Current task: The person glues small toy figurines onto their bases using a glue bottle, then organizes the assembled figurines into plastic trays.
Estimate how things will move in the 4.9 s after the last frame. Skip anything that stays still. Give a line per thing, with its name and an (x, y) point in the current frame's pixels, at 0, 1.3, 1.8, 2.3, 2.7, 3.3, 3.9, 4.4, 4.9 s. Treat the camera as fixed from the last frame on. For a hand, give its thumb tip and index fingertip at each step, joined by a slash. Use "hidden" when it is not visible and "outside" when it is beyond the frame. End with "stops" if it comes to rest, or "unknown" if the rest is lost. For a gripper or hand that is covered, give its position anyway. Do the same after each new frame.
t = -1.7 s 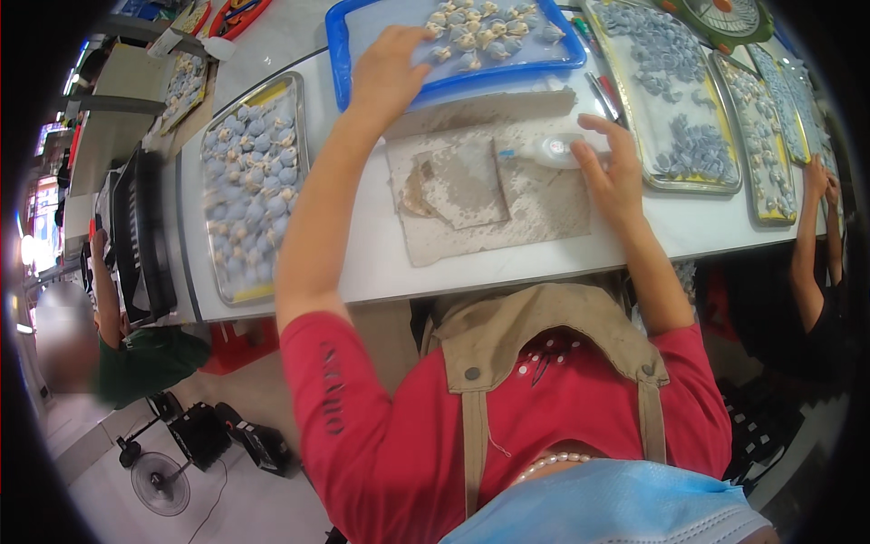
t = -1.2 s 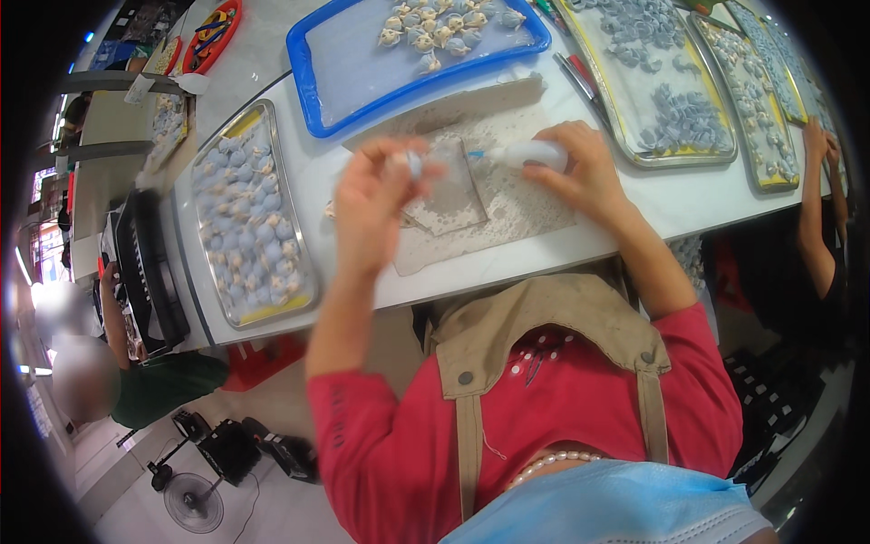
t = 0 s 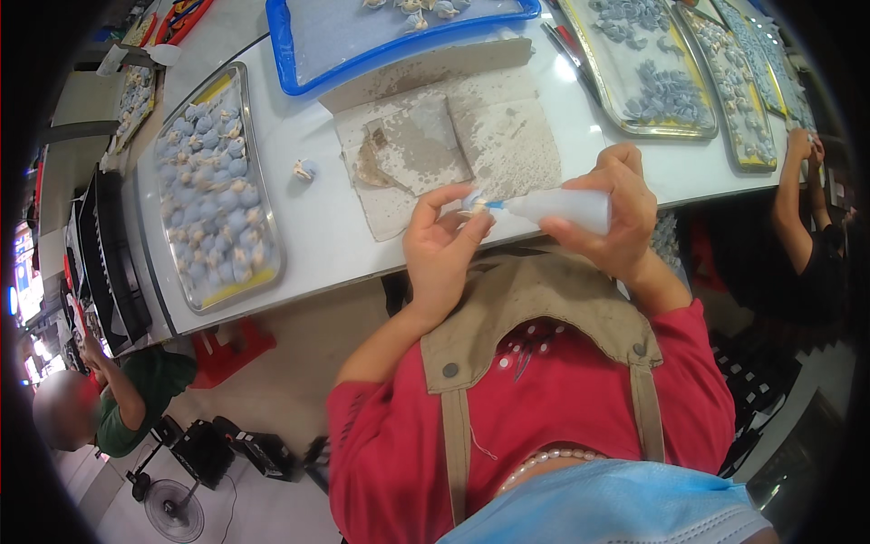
white glue bottle with blue nozzle: (564, 209) (515, 113) (509, 100) stops
small blue and cream figurine: (474, 207) (470, 204) (490, 193) (511, 185) (491, 190) (494, 202) (528, 220) (532, 218) hidden
small pale blue toy piece: hidden hidden hidden (552, 141) (496, 185) (495, 199) (530, 217) (533, 217) hidden
left hand: (486, 220)/(468, 189) (473, 219)/(457, 188) (491, 210)/(478, 175) (503, 191)/(502, 167) (493, 200)/(489, 168) (500, 212)/(495, 185) (527, 233)/(532, 193) (528, 236)/(532, 208) (312, 173)/(323, 146)
right hand: (548, 215)/(576, 186) (517, 114)/(532, 99) (633, 108)/(645, 98) (553, 162)/(566, 142) (512, 209)/(519, 184) (521, 205)/(523, 195) (541, 251)/(509, 186) (538, 235)/(512, 196) (539, 165)/(524, 136)

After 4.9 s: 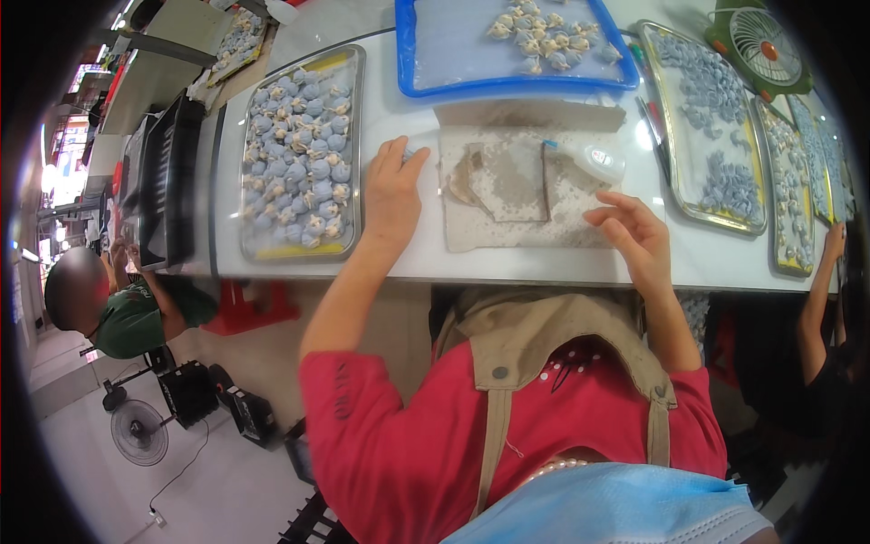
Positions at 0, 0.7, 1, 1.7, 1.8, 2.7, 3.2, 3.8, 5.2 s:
white glue bottle with blue nozzle: (595, 162) (595, 162) (595, 162) (601, 174) (615, 177) (635, 262) (639, 258) (645, 245) (591, 201)
small blue and cream figurine: hidden hidden hidden (542, 215) (555, 233) (556, 241) (556, 239) (551, 236) (568, 233)
left hand: (405, 171)/(422, 151) (393, 39)/(386, 31) (503, 35)/(501, 21) (533, 222)/(537, 196) (549, 234)/(559, 214) (561, 255)/(555, 224) (558, 249)/(550, 223) (553, 246)/(546, 220) (572, 249)/(563, 206)
right hand: (607, 224)/(600, 196) (622, 207)/(613, 190) (641, 200)/(634, 184) (602, 193)/(613, 171) (612, 194)/(620, 179) (619, 264)/(646, 251) (624, 257)/(651, 247) (634, 243)/(654, 233) (592, 248)/(588, 247)

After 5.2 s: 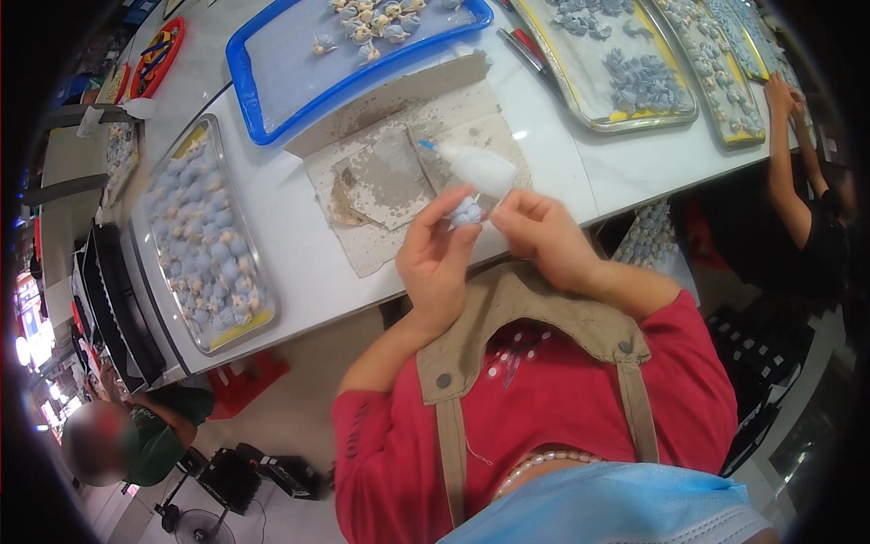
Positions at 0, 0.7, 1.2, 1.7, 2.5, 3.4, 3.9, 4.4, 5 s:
white glue bottle with blue nozzle: (478, 167) (478, 167) (478, 167) (478, 167) (478, 167) (536, 189) (539, 231) (548, 222) (529, 166)
small blue and cream figurine: (464, 214) (476, 226) (492, 240) (330, 234) hidden hidden hidden hidden hidden
small blue and cream figurine: (324, 45) (324, 45) (324, 45) (324, 45) (324, 45) (439, 219) (446, 223) (453, 227) (445, 227)
small pale blue toy piece: (468, 209) (477, 223) (494, 239) hidden hidden hidden hidden hidden hidden
metal tray of blue toy pieces: (609, 52) (609, 52) (609, 52) (609, 52) (591, 29) (596, 54) stops
left hand: (474, 229)/(449, 187) (481, 237)/(474, 200) (496, 257)/(492, 218) (335, 238)/(317, 215) (297, 64)/(293, 47) (444, 230)/(434, 201) unknown
right hand: (496, 219)/(494, 218) (503, 223)/(500, 206) (506, 264)/(471, 214) (629, 77)/(627, 69) (585, 62)/(585, 51) (530, 201)/(543, 166) (521, 236)/(550, 204) (527, 225)/(559, 200) (514, 173)/(536, 147)

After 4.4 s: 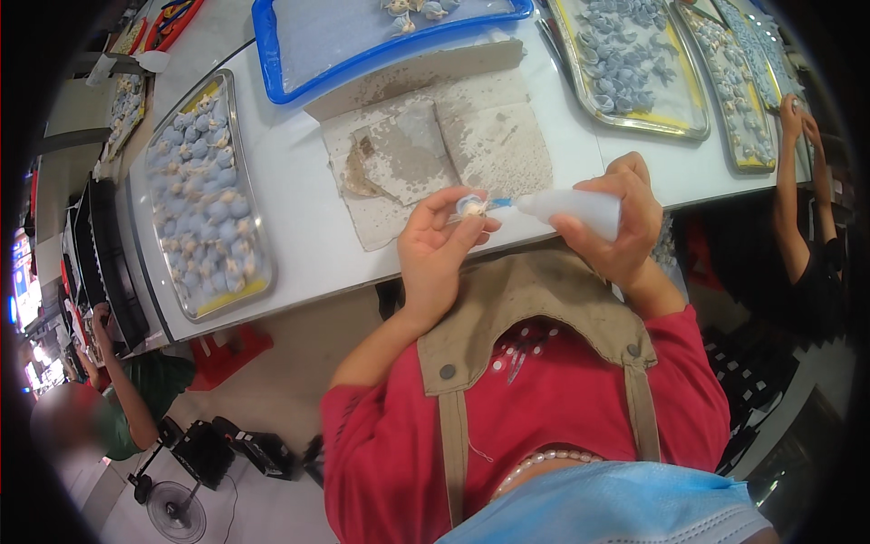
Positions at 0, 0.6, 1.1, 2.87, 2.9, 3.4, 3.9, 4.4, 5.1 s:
white glue bottle with blue nozzle: (574, 212) (557, 156) (496, 160) stops
small blue and cream figurine: (472, 208) (463, 207) (477, 211) (482, 211) (483, 210) (493, 222) (506, 242) (509, 238) (403, 188)
small pale blue toy piece: hidden hidden (631, 92) (484, 208) (486, 208) (495, 219) (509, 240) (511, 237) hidden
left hand: (478, 219)/(465, 189) (460, 215)/(457, 189) (467, 217)/(475, 190) (491, 224)/(484, 183) (489, 223)/(484, 182) (491, 232)/(492, 195) (511, 258)/(513, 219) (514, 253)/(517, 220) (415, 199)/(394, 151)
right hand: (551, 214)/(585, 192) (540, 161)/(564, 139) (611, 81)/(612, 74) (510, 223)/(504, 209) (510, 224)/(504, 210) (517, 224)/(516, 203) (518, 261)/(490, 208) (518, 256)/(495, 208) (494, 212)/(473, 164)

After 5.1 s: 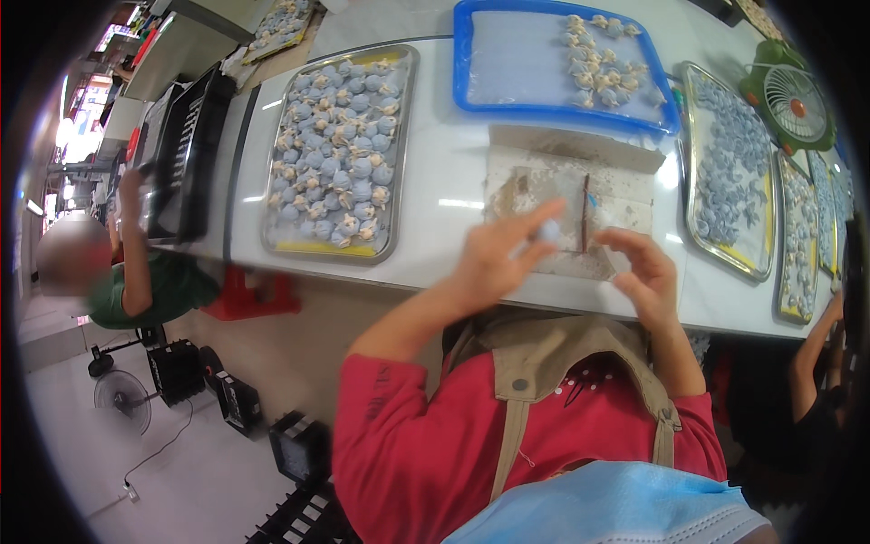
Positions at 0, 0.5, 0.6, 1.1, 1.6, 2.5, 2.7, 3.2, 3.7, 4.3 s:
small blue and cream figurine: (548, 231) (351, 78) hidden hidden hidden hidden hidden hidden hidden hidden
small blue and cream figurine: hidden hidden hidden hidden (355, 97) (377, 112) (380, 117) (353, 108) hidden hidden
left hand: (551, 245)/(555, 199) (358, 79)/(350, 56) (351, 73)/(351, 55) (320, 101)/(318, 89) (352, 104)/(360, 86) (393, 126)/(371, 94) (396, 128)/(377, 101) (362, 115)/(354, 93) (405, 84)/(422, 73) (591, 81)/(578, 66)
right hand: (606, 281)/(604, 237) (647, 250)/(644, 240) (649, 256)/(646, 246) (653, 268)/(651, 257) (652, 263)/(649, 252) (649, 261)/(645, 250) (649, 260)/(645, 250) (650, 259)/(646, 249) (647, 258)/(644, 248) (603, 256)/(624, 229)

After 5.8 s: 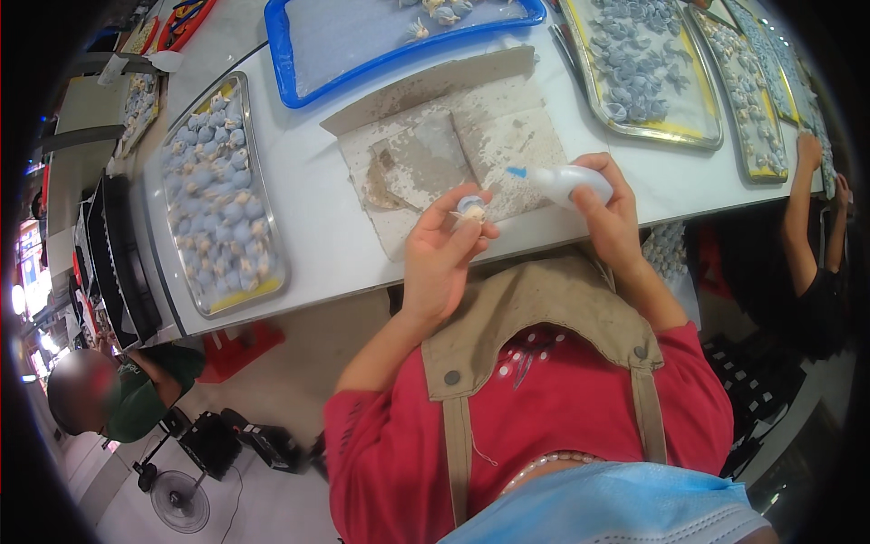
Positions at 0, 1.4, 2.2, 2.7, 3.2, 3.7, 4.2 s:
white glue bottle with blue nozzle: (571, 184) (577, 227) (522, 142) (515, 131) stops
small blue and cream figurine: (472, 209) (483, 216) (478, 223) (496, 218) (506, 200) (492, 208) (501, 212)
small pale blue toy piece: hidden hidden hidden hidden (536, 190) (495, 204) (503, 209)
left hand: (474, 223)/(472, 187) (486, 226)/(477, 197) (468, 233)/(473, 196) (492, 228)/(492, 196) (479, 203)/(495, 181) (492, 219)/(489, 183) (508, 224)/(504, 184)
right hand: (573, 189)/(576, 171) (555, 228)/(587, 207) (538, 139)/(547, 124) (607, 63)/(593, 46) (526, 210)/(546, 171) (513, 224)/(515, 196) (522, 226)/(528, 213)

